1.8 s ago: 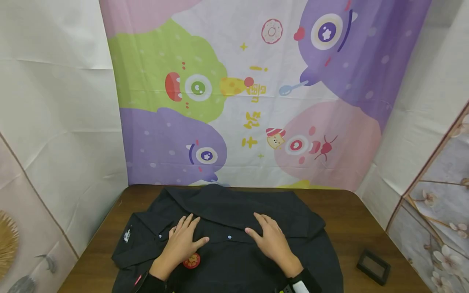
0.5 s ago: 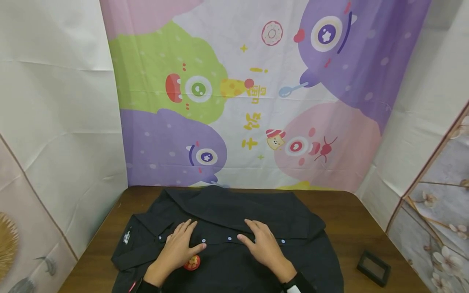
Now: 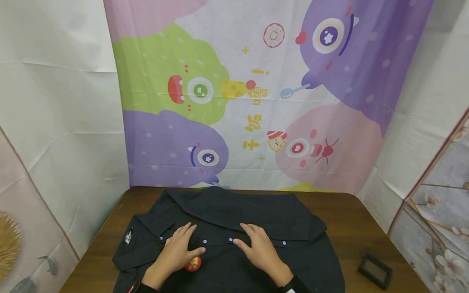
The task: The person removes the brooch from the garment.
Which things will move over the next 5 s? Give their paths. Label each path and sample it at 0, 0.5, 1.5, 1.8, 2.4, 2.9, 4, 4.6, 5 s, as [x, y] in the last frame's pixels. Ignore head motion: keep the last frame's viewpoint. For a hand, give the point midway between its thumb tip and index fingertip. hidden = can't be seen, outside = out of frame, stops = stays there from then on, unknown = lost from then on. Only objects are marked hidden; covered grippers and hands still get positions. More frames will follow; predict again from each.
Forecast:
left hand: [201, 232] [200, 234] [201, 240] [200, 241] [199, 244] [199, 246] [194, 252] [192, 255] [191, 256]
right hand: [234, 227] [230, 230] [227, 236] [224, 235] [220, 238] [218, 239] [212, 244] [208, 246] [204, 248]

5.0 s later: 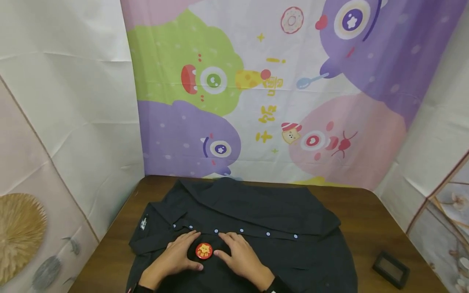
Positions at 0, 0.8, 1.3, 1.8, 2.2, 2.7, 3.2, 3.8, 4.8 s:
left hand: [203, 245] [202, 247] [202, 247] [201, 250] [200, 250] stops
right hand: [215, 238] [211, 240] [208, 243] [205, 245] [203, 248] stops

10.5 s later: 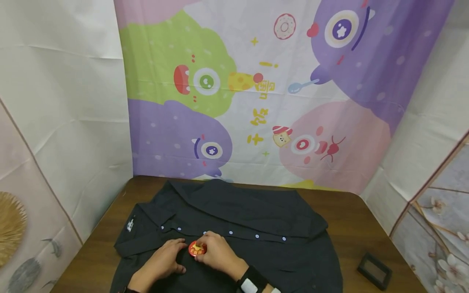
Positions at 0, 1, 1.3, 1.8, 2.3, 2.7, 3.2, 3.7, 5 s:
left hand: [186, 254] [190, 248] [191, 247] [192, 246] [193, 245] [194, 244] [194, 242] [194, 240] [194, 237]

